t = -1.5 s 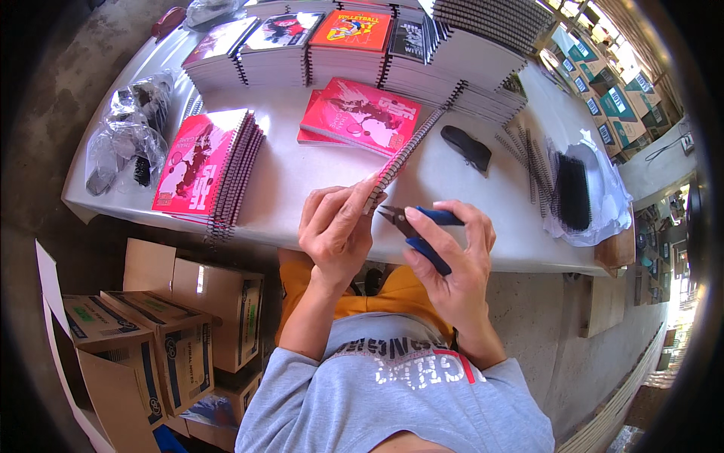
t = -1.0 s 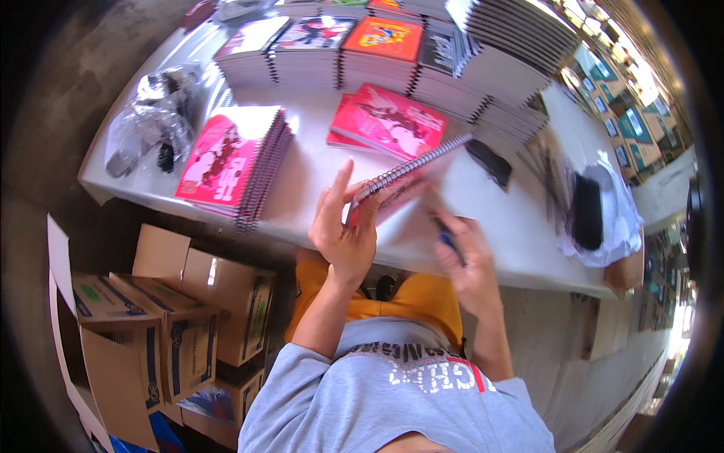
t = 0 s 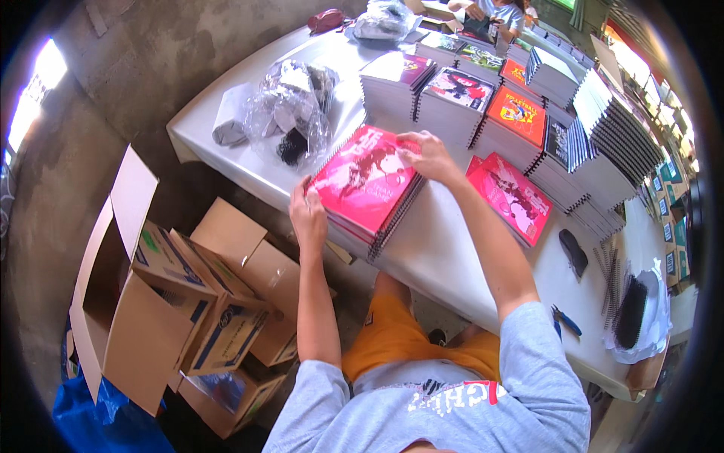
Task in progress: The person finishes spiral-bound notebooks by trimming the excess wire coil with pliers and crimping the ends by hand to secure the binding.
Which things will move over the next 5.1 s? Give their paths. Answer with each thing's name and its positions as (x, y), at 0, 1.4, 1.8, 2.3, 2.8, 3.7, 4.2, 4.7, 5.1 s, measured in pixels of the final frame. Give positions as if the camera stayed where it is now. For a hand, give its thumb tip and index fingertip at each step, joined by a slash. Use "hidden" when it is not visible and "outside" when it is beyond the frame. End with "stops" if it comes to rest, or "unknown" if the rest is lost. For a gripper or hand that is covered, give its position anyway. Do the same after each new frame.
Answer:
pink tennis notebook: (365, 179) (377, 169) stops
pink tennis notebook: (511, 196) (502, 257) (509, 268) (507, 270) (498, 275) (502, 274) (501, 274) (500, 279) (498, 280)
black spiral wire coil: hidden hidden hidden (607, 287) (577, 303) (570, 307) (573, 314) (573, 333) (569, 335)
left hand: (311, 185)/(308, 173) (483, 253)/(467, 205) (537, 269)/(539, 256) (540, 288)/(541, 282) (544, 303)/(533, 285) (547, 303)/(531, 292) (546, 302)/(534, 281) (540, 306)/(524, 289) (544, 310)/(521, 291)
right hand: (406, 148)/(408, 132) (535, 280)/(559, 261) (529, 303)/(542, 271) (613, 268)/(617, 257) (579, 303)/(573, 287) (564, 313)/(571, 305) (567, 320)/(575, 286) (581, 280)/(582, 260) (585, 275)/(588, 254)

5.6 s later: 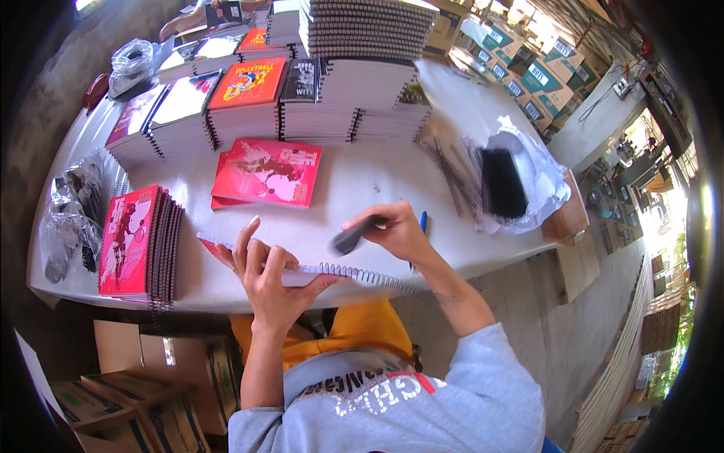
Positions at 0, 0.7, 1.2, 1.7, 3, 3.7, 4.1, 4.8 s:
blue-handled cutting pliers: (422, 229) (422, 229) (422, 229) (422, 229) (422, 229) (422, 229) (409, 248) (395, 249)
black rubber pad tool: (358, 233) (353, 229) (365, 238) (350, 268) (314, 212) (312, 173) (325, 149) (325, 149)
pink tennis notebook: (277, 266) (268, 268) (274, 262) (267, 265) (308, 264) (324, 256) (283, 212) (285, 216)
black spiral wire coil: (376, 279) (371, 277) (355, 264) (361, 277) (332, 254) (329, 240) (282, 199) (284, 204)
left hand: (338, 271)/(290, 269) (337, 273)/(278, 228) (326, 267)/(272, 229) (306, 272)/(250, 259) (293, 248)/(232, 215) (278, 230)/(252, 221) (253, 240)/(241, 230) (269, 236)/(240, 221)
right hand: (358, 236)/(348, 230) (341, 249)/(330, 244) (332, 246)/(319, 236) (314, 239)/(298, 233) (279, 223)/(263, 215) (327, 186)/(314, 171) (429, 251)/(421, 232) (394, 256)/(404, 231)

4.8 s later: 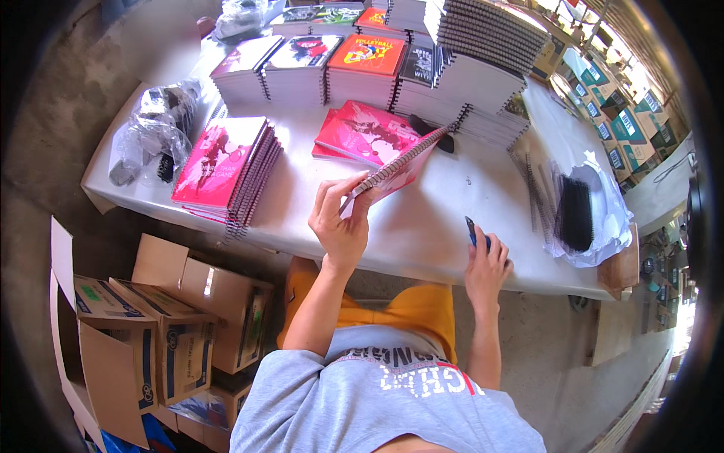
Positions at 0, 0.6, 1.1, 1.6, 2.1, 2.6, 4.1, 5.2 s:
blue-handled cutting pliers: (476, 238) (391, 216) (443, 236) (456, 240) (468, 244) stops
pink tennis notebook: (396, 172) (397, 165) (362, 172) (188, 178) (231, 157) (226, 166) (227, 154) (227, 154)
pink tennis notebook: (364, 133) (364, 133) (364, 133) (364, 133) (364, 133) (353, 137) (373, 193) (372, 206)
black spiral wire coil: (398, 162) (397, 157) (337, 140) (145, 159) hidden hidden hidden hidden
left hand: (375, 186)/(355, 163) (368, 194)/(363, 174) (286, 180)/(265, 170) (111, 170)/(65, 165) (189, 174)/(175, 172) (182, 191)/(170, 186) (406, 200)/(402, 191) (443, 228)/(418, 206)
right hand: (468, 249)/(483, 229) (390, 237)/(395, 205) (440, 246)/(452, 224) (184, 164)/(141, 79) (248, 136)/(267, 111) (331, 110)/(348, 97) (434, 218)/(441, 179) (467, 224)/(459, 214)

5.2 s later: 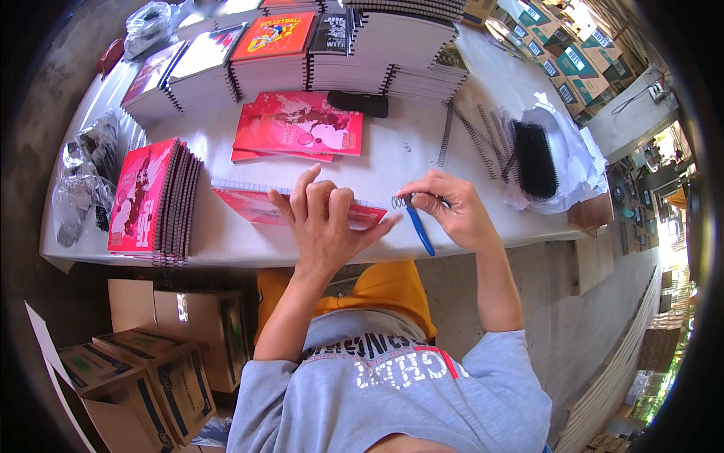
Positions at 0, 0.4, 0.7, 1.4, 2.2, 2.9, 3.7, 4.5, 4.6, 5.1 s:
black rubber pad tool: (358, 103) (358, 103) (358, 103) (358, 103) (358, 103) (354, 101) (401, 232) (376, 258) (378, 226) (415, 226)
pink tennis notebook: (300, 207) (299, 203) (304, 202) (296, 205) (303, 210) (301, 225) (314, 229) (294, 241) (299, 238) (312, 234)
black spiral wire coil: (409, 200) (403, 197) (413, 201) (399, 197) (418, 212) (414, 249) (427, 256) (423, 255) (418, 250) (370, 225)
left hand: (387, 211)/(351, 196) (393, 213)/(352, 194) (389, 212)/(364, 187) (376, 214)/(362, 187) (376, 211)/(334, 187) (366, 239)/(328, 221) (367, 244)/(321, 239) (360, 250)/(307, 221) (366, 249)/(310, 216) (335, 234)/(272, 222)
right hand: (412, 203)/(401, 193) (407, 194)/(390, 188) (408, 193)/(392, 204) (394, 197)/(385, 194) (401, 221)/(389, 200) (368, 123)/(364, 95) (402, 242)/(386, 226) (386, 235)/(366, 228) (389, 234)/(372, 230) (363, 209)/(344, 208)

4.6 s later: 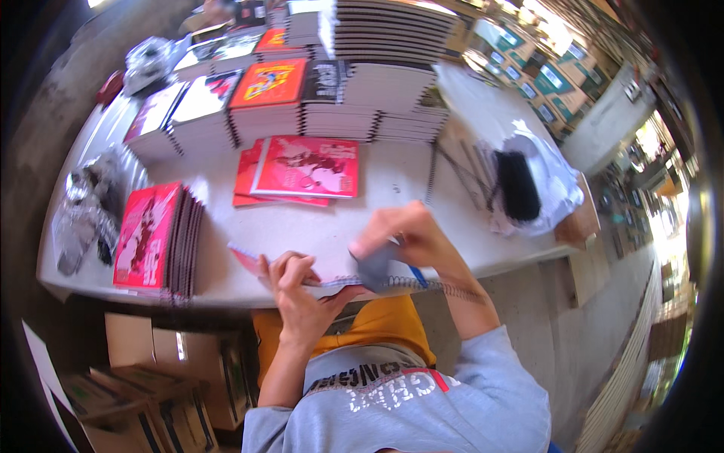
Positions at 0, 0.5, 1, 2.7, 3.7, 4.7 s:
blue-handled cutting pliers: (416, 273) (416, 273) (416, 273) (416, 273) (334, 289) (422, 252)
black rubber pad tool: (377, 265) (411, 262) (336, 261) (322, 176) (340, 168) (340, 168)
pink tennis notebook: (303, 279) (308, 278) (303, 279) (328, 279) (303, 225) (120, 225)
black spiral wire coil: (413, 284) (369, 265) (370, 277) (336, 264) (314, 215) hidden
left hand: (365, 287)/(314, 258) (337, 274)/(279, 264) (330, 273)/(275, 259) (288, 256)/(255, 246) (298, 255)/(287, 239) (87, 260)/(78, 252)
right hand: (386, 272)/(371, 269) (362, 250)/(345, 251) (330, 236)/(315, 234) (338, 189)/(327, 164) (328, 305)/(323, 272) (142, 166)/(142, 148)

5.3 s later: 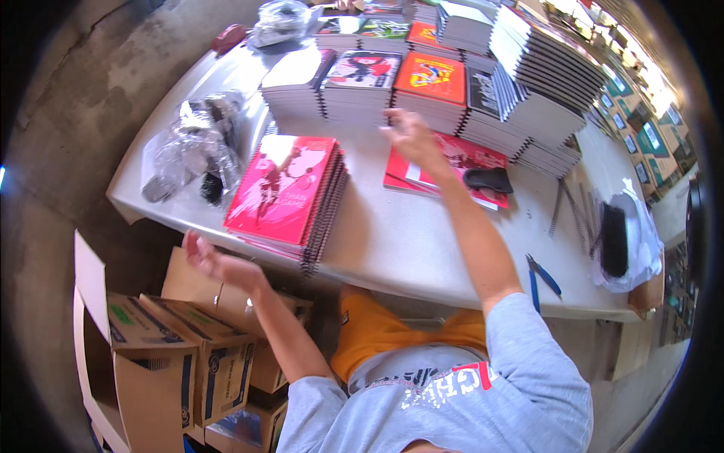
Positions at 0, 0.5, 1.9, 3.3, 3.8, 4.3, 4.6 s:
black rubber pad tool: (488, 179) (489, 188) (505, 220) stops
pink tennis notebook: (462, 168) (464, 175) (446, 257) (464, 254) (474, 251) stops
black spiral wire coil: hidden hidden (593, 220) (593, 220) (585, 208) stops
left hand: (198, 242)/(191, 230) (440, 178)/(411, 161) (496, 272)/(480, 244) (502, 262)/(511, 256) (509, 264)/(524, 250) stops
right hand: (385, 128)/(390, 115) (490, 165)/(492, 163) (481, 274)/(496, 254) (555, 223)/(562, 202) (582, 193)/(588, 176) (576, 194)/(576, 191) (572, 202)/(566, 184)

